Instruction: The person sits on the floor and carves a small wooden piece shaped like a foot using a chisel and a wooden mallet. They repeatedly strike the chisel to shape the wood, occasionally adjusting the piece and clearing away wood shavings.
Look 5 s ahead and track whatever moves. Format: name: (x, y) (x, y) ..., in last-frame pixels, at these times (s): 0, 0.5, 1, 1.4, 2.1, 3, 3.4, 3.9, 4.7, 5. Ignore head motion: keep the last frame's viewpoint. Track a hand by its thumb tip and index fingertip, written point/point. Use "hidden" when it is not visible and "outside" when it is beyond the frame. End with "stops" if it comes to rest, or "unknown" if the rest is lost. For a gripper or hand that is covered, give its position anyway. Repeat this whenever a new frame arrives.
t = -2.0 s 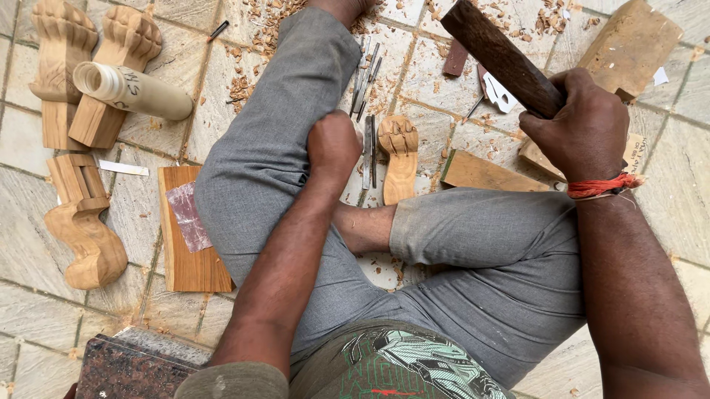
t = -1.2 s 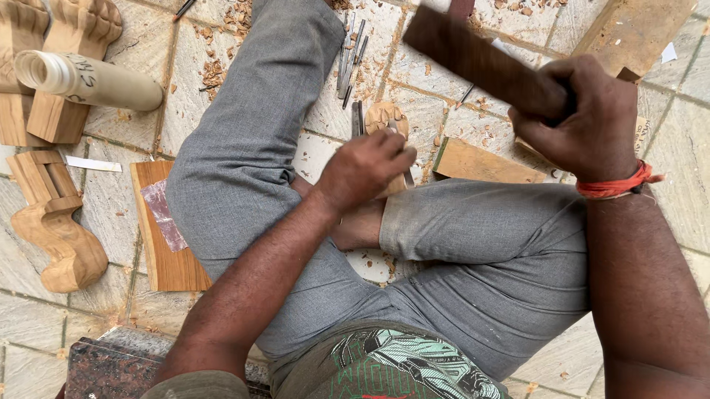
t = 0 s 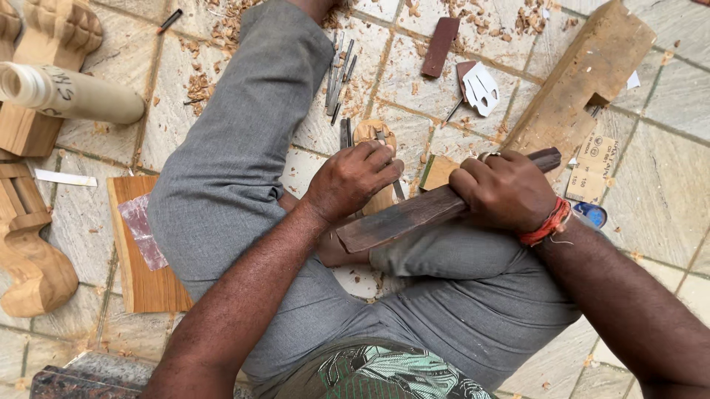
dark wooden mallet stick: (444, 204) (436, 226) (444, 218) (445, 214) (450, 240) (450, 227) (443, 213) (435, 188) (453, 147) (453, 150)
thin steel chisel: (392, 168) (380, 152) (390, 170) (392, 172) (391, 166) (388, 160) (392, 156) (395, 137) (393, 96) (394, 98)
left hand: (383, 173)/(394, 163) (378, 153)/(386, 143) (391, 168)/(397, 161) (396, 179)/(395, 176) (387, 171)/(396, 166) (383, 164)/(392, 163) (397, 179)/(399, 175) (398, 164)/(413, 157) (404, 129)/(413, 124) (405, 125)/(412, 121)
right hand: (452, 189)/(465, 185) (455, 189)/(466, 185) (464, 196)/(466, 185) (465, 198)/(464, 182) (447, 202)/(467, 189) (451, 192)/(475, 184) (457, 198)/(474, 184) (459, 182)/(472, 161) (457, 148)/(480, 136) (460, 151)/(481, 137)

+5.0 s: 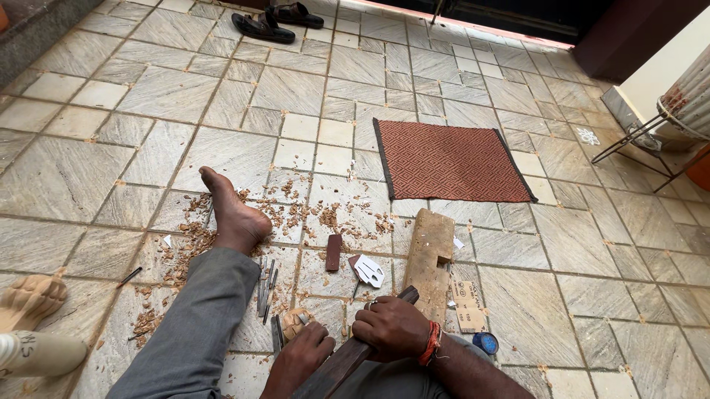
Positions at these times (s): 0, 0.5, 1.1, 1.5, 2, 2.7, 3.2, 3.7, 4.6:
dark wooden mallet stick: (353, 350) (350, 339) (353, 339) (351, 345) (347, 331) (364, 351) (373, 381) (375, 382) (371, 391)
thin steel chisel: (306, 328) (304, 314) (308, 315) (309, 320) (306, 317) (322, 313) (322, 331) (324, 337) (321, 338)
left hand: (322, 347)/(325, 342) (319, 333)/(323, 329) (320, 333)/(325, 329) (277, 250)/(252, 222) (249, 211)/(197, 166) (335, 333)/(336, 330) (330, 338)/(332, 336) (330, 346)/(332, 339) (330, 347)/(330, 343)
right hand: (360, 350)/(368, 333) (355, 337)/(365, 324) (356, 336)/(366, 323) (354, 337)/(368, 325) (356, 325)/(369, 312) (377, 326)/(370, 316) (364, 346)/(370, 331) (364, 351)/(368, 334) (365, 361)/(367, 340)

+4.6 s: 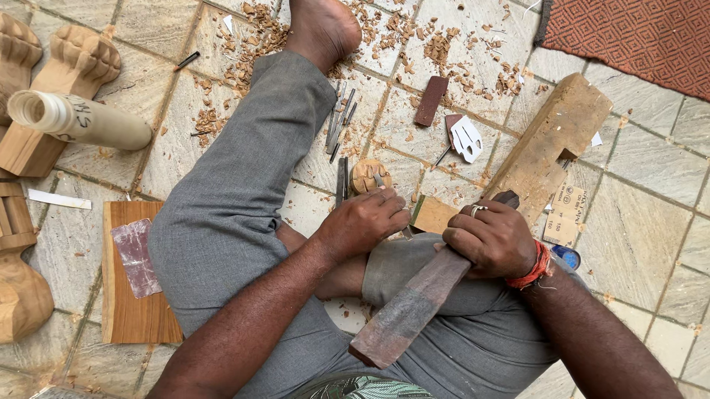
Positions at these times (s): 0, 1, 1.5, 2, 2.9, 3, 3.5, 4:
dark wooden mallet stick: (435, 282) (442, 272) (444, 228) (571, 107) (559, 237) (557, 242) (517, 266) (479, 257)
thin steel chisel: (392, 203) (391, 203) (369, 172) (358, 160) (471, 209) (470, 214) (472, 214) (470, 206)
left hand: (399, 216)/(400, 212) (390, 215)/(394, 215) (369, 191)/(378, 188) (366, 165)/(365, 159) (466, 200)/(450, 214) (465, 200)/(447, 214) (463, 197)/(446, 213) (465, 190)/(450, 208)
right hand: (437, 250)/(449, 234) (442, 232)/(458, 222) (445, 220)/(468, 210) (525, 156)/(540, 151) (559, 245)/(541, 233) (551, 245)/(539, 240) (489, 274)/(550, 262) (470, 265)/(518, 242)

